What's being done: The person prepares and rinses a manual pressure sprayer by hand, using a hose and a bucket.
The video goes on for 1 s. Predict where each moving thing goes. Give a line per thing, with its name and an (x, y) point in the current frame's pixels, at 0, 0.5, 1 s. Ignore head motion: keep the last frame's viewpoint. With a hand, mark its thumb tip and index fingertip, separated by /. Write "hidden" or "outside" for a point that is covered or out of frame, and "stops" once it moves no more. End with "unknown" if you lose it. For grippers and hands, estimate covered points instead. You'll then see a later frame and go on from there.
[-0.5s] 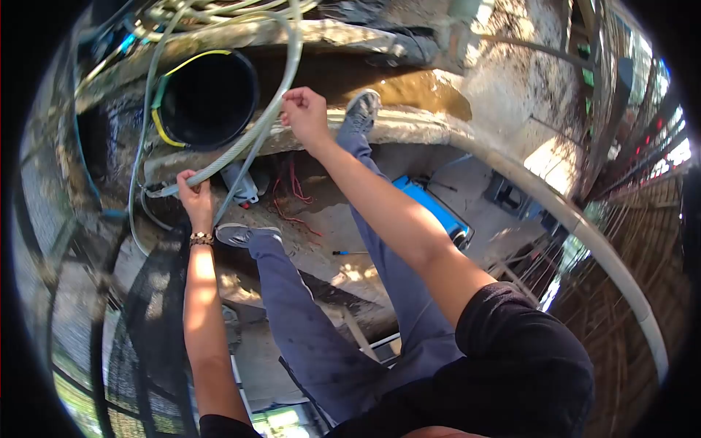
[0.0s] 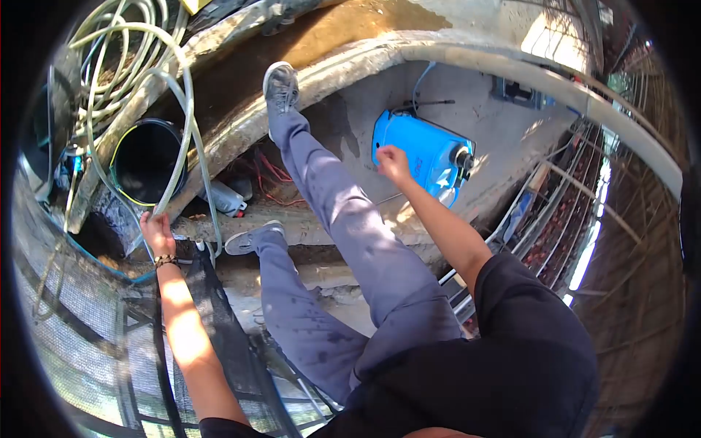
pale green translucent hose: (187, 134) (170, 142) (167, 149)
left hand: (156, 213)/(149, 210) (136, 230)/(130, 227) (154, 201)/(148, 203)
right hand: (378, 154)/(376, 153) (428, 242)/(427, 240) (459, 179)/(461, 181)

